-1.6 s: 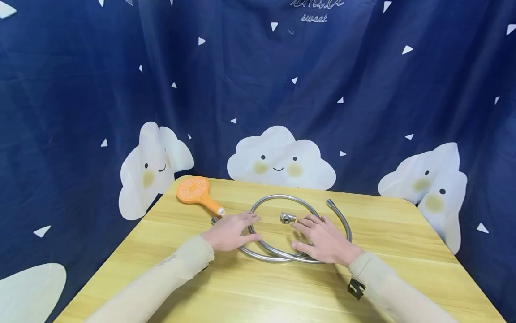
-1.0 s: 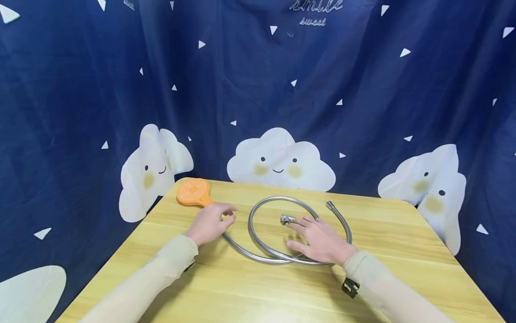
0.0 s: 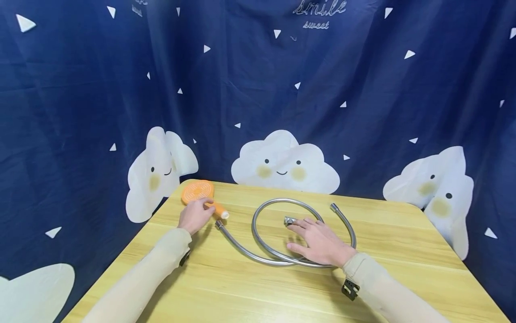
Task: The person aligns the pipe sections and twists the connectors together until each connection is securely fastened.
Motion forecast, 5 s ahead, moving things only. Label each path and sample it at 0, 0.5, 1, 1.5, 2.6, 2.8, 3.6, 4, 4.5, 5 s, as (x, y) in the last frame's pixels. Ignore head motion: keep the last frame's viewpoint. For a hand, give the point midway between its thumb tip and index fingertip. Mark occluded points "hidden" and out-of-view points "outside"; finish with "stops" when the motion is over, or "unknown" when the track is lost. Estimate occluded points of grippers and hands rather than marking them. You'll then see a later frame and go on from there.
right hand: (287, 237) (286, 237) (284, 239) (281, 239) (261, 236) (257, 235) (252, 232) (250, 231) (238, 235) (231, 237)

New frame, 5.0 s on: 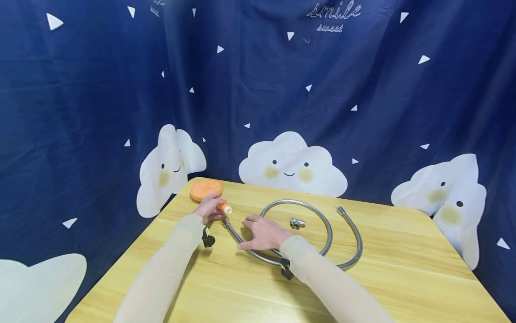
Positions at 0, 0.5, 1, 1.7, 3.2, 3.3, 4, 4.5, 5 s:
orange shower head: (210, 194) (210, 194) (210, 194) (210, 194) (201, 189) stops
left hand: (221, 198) (221, 198) (221, 198) (221, 197) (214, 193) stops
right hand: (238, 236) (238, 239) (237, 239) (236, 237) (238, 235) (238, 235) (238, 228) (234, 216) (234, 217)

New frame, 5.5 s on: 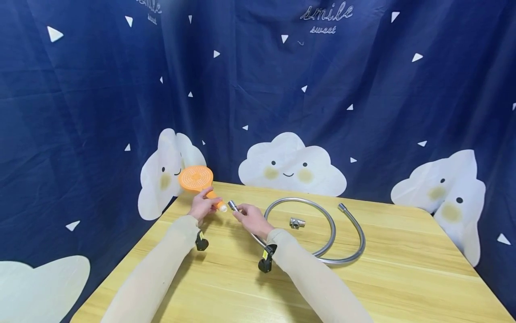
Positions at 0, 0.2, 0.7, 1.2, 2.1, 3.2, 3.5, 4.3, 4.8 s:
orange shower head: (201, 185) (201, 184) (201, 183) (201, 182) (196, 179) (199, 174) stops

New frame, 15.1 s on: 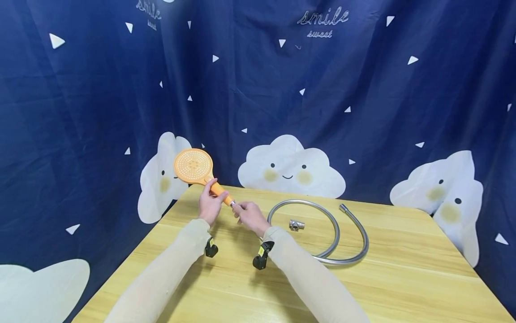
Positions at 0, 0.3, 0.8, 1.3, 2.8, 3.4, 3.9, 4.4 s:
orange shower head: (200, 174) (199, 175) (199, 175) (199, 175) (200, 175) (200, 177) (200, 181) (201, 185)
right hand: (230, 209) (232, 211) (231, 210) (231, 211) (230, 212) (229, 213) (231, 214) (240, 215)

